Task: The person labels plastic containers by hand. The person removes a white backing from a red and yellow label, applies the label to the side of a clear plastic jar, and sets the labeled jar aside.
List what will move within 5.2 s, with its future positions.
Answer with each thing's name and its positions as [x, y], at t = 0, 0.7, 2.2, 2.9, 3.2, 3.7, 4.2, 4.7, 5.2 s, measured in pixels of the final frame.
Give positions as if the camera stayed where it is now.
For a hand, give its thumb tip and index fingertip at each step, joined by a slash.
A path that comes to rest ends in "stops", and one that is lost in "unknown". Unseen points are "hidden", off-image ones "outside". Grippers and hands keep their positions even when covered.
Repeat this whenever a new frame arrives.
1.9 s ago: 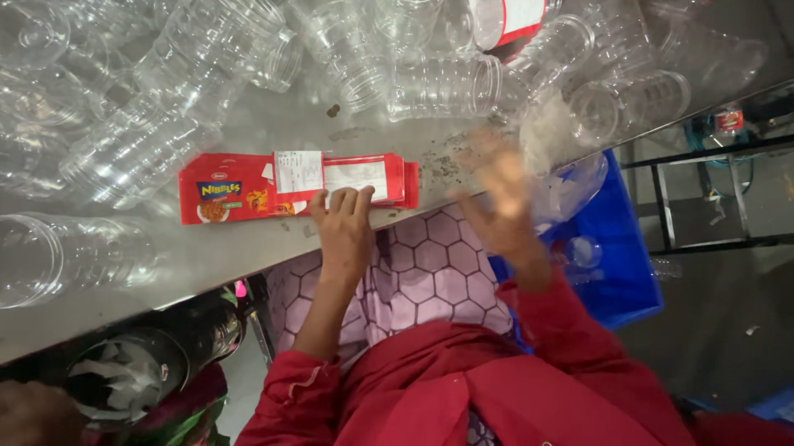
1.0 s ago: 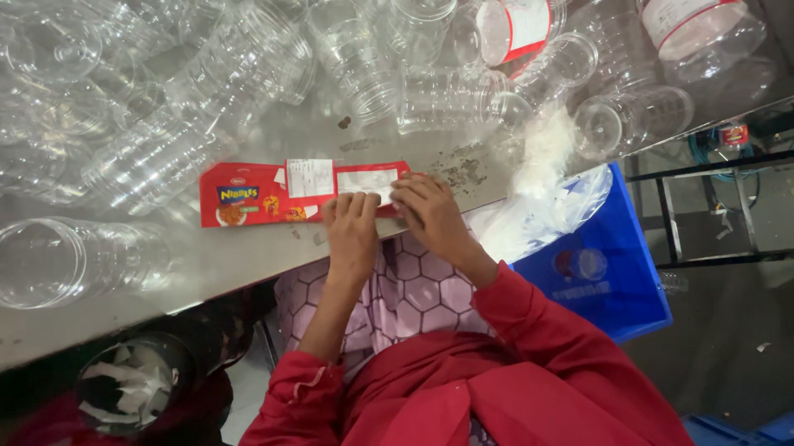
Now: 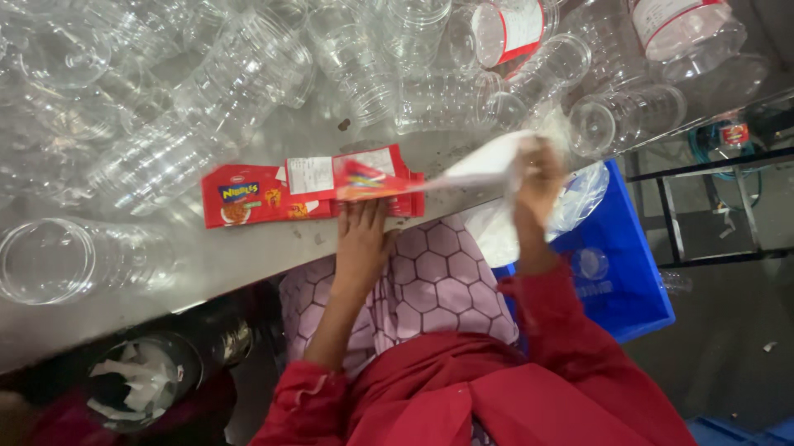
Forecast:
red and yellow Nibbles label: [447, 176] [434, 287] [389, 260] [418, 275] [401, 293] [456, 295] [502, 265] [430, 322] [409, 235]
clear plastic jar: hidden [285, 124] [285, 124] [285, 124] [285, 124] [274, 125] [424, 302] [424, 313] [428, 230]
left hand: [395, 225]/[387, 200] [432, 268]/[427, 258] [430, 261]/[429, 253] [398, 249]/[408, 253] [386, 254]/[400, 265] [309, 159]/[321, 99] [420, 286]/[398, 247] [414, 333]/[410, 259] [400, 274]/[401, 257]
right hand: [513, 159]/[520, 146] [443, 253]/[439, 246] [443, 243]/[443, 236] [561, 193]/[562, 185] [546, 213]/[553, 197] [479, 265]/[465, 260] [486, 245]/[481, 236] [454, 294]/[464, 283] [449, 274]/[466, 218]

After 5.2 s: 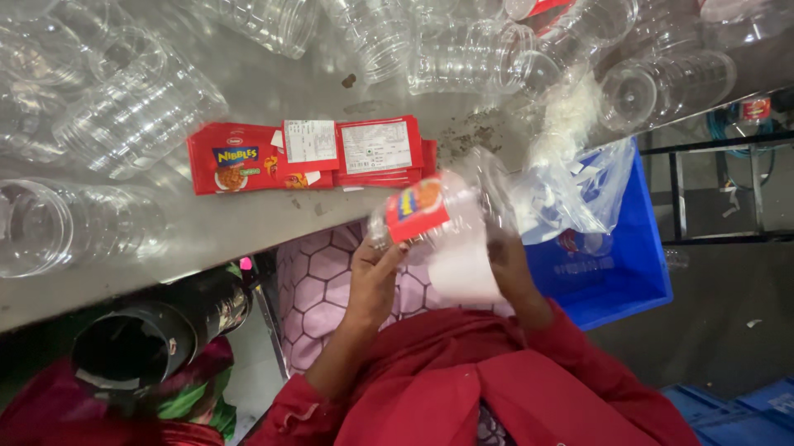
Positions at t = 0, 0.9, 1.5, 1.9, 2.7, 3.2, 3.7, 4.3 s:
red and yellow Nibbles label: [419, 213] [434, 196] hidden hidden hidden hidden hidden hidden
clear plastic jar: [444, 211] [457, 197] hidden hidden hidden hidden hidden hidden
red and yellow Nibbles label: hidden [362, 151] [363, 163] [453, 147] [372, 235] [432, 238] [340, 233] [386, 249]
left hand: [407, 253]/[410, 235] [382, 223]/[375, 207] [382, 193]/[391, 181] [400, 206]/[392, 177] [428, 248]/[424, 239] [420, 239]/[417, 235] [385, 229]/[362, 200] [436, 250]/[434, 241]
right hand: [459, 256]/[481, 198] [492, 213]/[533, 174] [411, 195]/[407, 180] [522, 138]/[529, 131] [430, 246]/[429, 237] [463, 207]/[451, 209] [438, 235]/[442, 234] [448, 227]/[441, 228]

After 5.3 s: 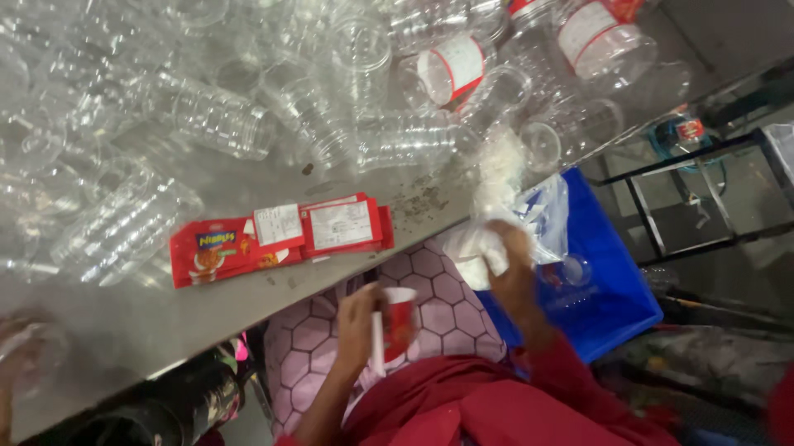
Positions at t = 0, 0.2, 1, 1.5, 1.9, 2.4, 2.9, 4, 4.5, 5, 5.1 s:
red and yellow Nibbles label: [395, 325] [413, 308] [459, 279] [414, 345] [408, 284] [391, 279] [393, 279] hidden hidden hidden hidden
clear plastic jar: [310, 114] [310, 114] [400, 343] [402, 343] [424, 288] [380, 284] [391, 280] hidden hidden hidden hidden
red and yellow Nibbles label: hidden hidden hidden hidden hidden hidden [330, 222] [435, 303] [395, 308] [394, 295] [408, 295]
white backing strip: hidden hidden hidden hidden hidden hidden hidden hidden hidden [467, 228] [453, 242]
left hand: [369, 290]/[386, 304] [404, 256]/[408, 260] [395, 318]/[370, 288] [398, 360]/[375, 291] [391, 316]/[386, 293] [381, 319]/[393, 319] [385, 311]/[381, 307] [419, 293]/[412, 288] [418, 310]/[412, 301] [408, 311]/[397, 312] [402, 305]/[394, 313]
right hand: [478, 258]/[488, 233] [430, 310]/[418, 286] [462, 256]/[454, 251] [420, 318]/[427, 306] [434, 310]/[433, 287] [420, 301]/[425, 290] [434, 284]/[430, 233] [417, 269]/[410, 265] [465, 240]/[456, 254] [472, 235]/[468, 234] [458, 255]/[451, 253]

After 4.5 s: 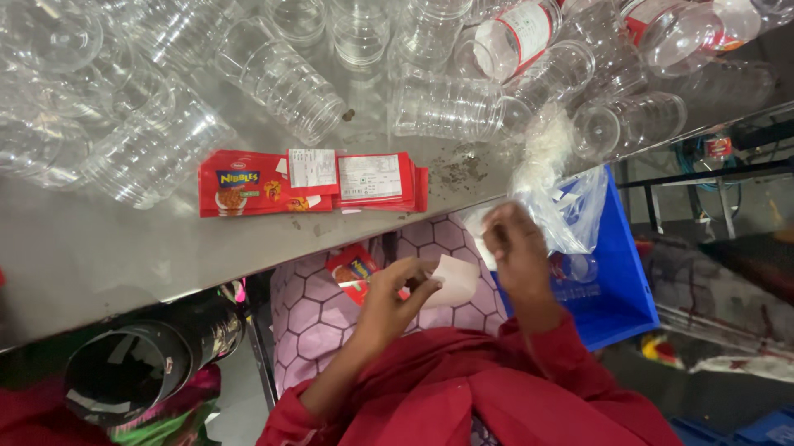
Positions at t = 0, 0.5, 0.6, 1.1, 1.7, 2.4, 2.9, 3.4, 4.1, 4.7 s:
red and yellow Nibbles label: [416, 278] [416, 264] [430, 266] [363, 229] [401, 251] [450, 276] [460, 272] [455, 252] [485, 239] [445, 314]
clear plastic jar: [447, 107] [447, 107] [447, 107] [447, 107] [447, 107] [447, 107] [437, 124] [391, 89] [409, 260] [437, 305]
white backing strip: hidden [501, 210] [483, 221] hidden hidden hidden hidden hidden hidden hidden
left hand: [440, 283]/[434, 273] [428, 283]/[417, 282] [423, 276]/[413, 282] [339, 245]/[315, 240] [438, 268]/[437, 258] [484, 210]/[477, 220] [447, 162]/[463, 110] [413, 149]/[391, 85] [418, 240]/[379, 188] [417, 310]/[416, 254]
right hand: [497, 221]/[485, 234] [504, 217]/[500, 216] [485, 235]/[478, 232] [440, 256]/[445, 253] [442, 252]/[437, 251] [468, 271]/[459, 248] [482, 246]/[469, 246] [475, 239]/[470, 234] [506, 227]/[502, 225] [453, 291]/[460, 277]

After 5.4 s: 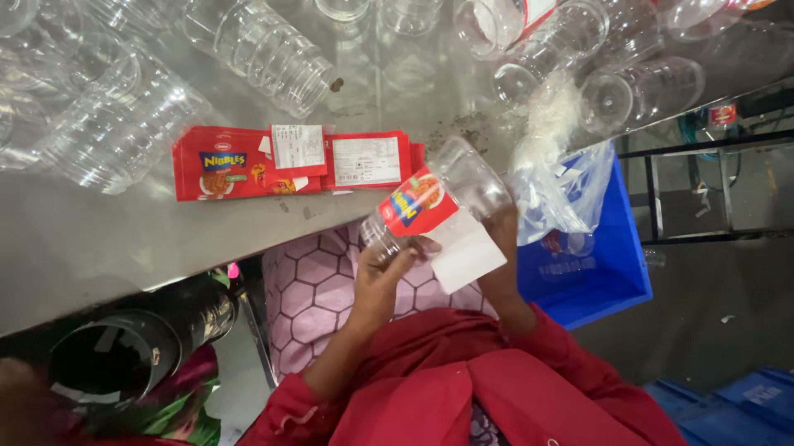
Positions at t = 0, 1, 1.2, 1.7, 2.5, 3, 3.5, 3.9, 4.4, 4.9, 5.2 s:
red and yellow Nibbles label: [419, 206] [428, 217] [447, 166] hidden hidden hidden hidden hidden hidden hidden hidden
clear plastic jar: [434, 201] [449, 217] [469, 164] hidden hidden hidden hidden hidden hidden hidden hidden
red and yellow Nibbles label: hidden [358, 161] [358, 161] [360, 164] [449, 236] [434, 261] [444, 257] [331, 212] [401, 256] [413, 244] [417, 226]
left hand: [410, 255]/[415, 239] [331, 201]/[336, 208] [351, 182]/[335, 158] [371, 188]/[379, 174] [451, 243]/[449, 234] [443, 259]/[439, 247] [436, 262]/[436, 249] [248, 217]/[228, 212] [442, 253]/[437, 244] [441, 253]/[438, 246] [447, 254]/[448, 244]
right hand: [469, 230]/[482, 195] [465, 251]/[494, 169] [495, 175]/[522, 101] [420, 189]/[412, 172] [463, 218]/[460, 212] [454, 234]/[441, 235] [539, 188]/[520, 191] [440, 242]/[435, 234] [455, 230]/[455, 225] [488, 214]/[482, 215] [461, 238]/[456, 235]

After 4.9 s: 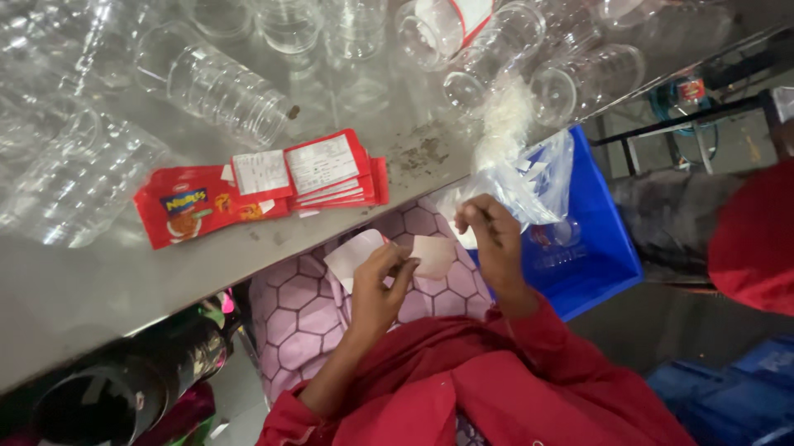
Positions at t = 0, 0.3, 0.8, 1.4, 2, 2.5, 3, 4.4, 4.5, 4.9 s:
red and yellow Nibbles label: [387, 258] [388, 240] [387, 238] [383, 269] [406, 281] [425, 268] [411, 298] [388, 236] [388, 239] [388, 211]
clear plastic jar: [213, 87] [213, 87] [213, 87] [213, 87] [213, 87] [253, 165] [403, 296] [377, 241] [377, 245] [396, 215]
left hand: [417, 263]/[414, 256] [424, 263]/[423, 253] [420, 263]/[420, 252] [365, 241]/[379, 259] [394, 238]/[413, 239] [307, 191]/[226, 162] [382, 267]/[365, 236] [375, 284]/[385, 263] [390, 288]/[374, 260] [324, 236]/[321, 227]
right hand: [457, 218]/[452, 219] [435, 245]/[430, 243] [427, 256]/[423, 245] [549, 179]/[549, 173] [443, 254]/[439, 232] [447, 244]/[434, 244] [430, 256]/[428, 250] [424, 262]/[423, 254] [422, 258]/[430, 235] [434, 248]/[471, 167]

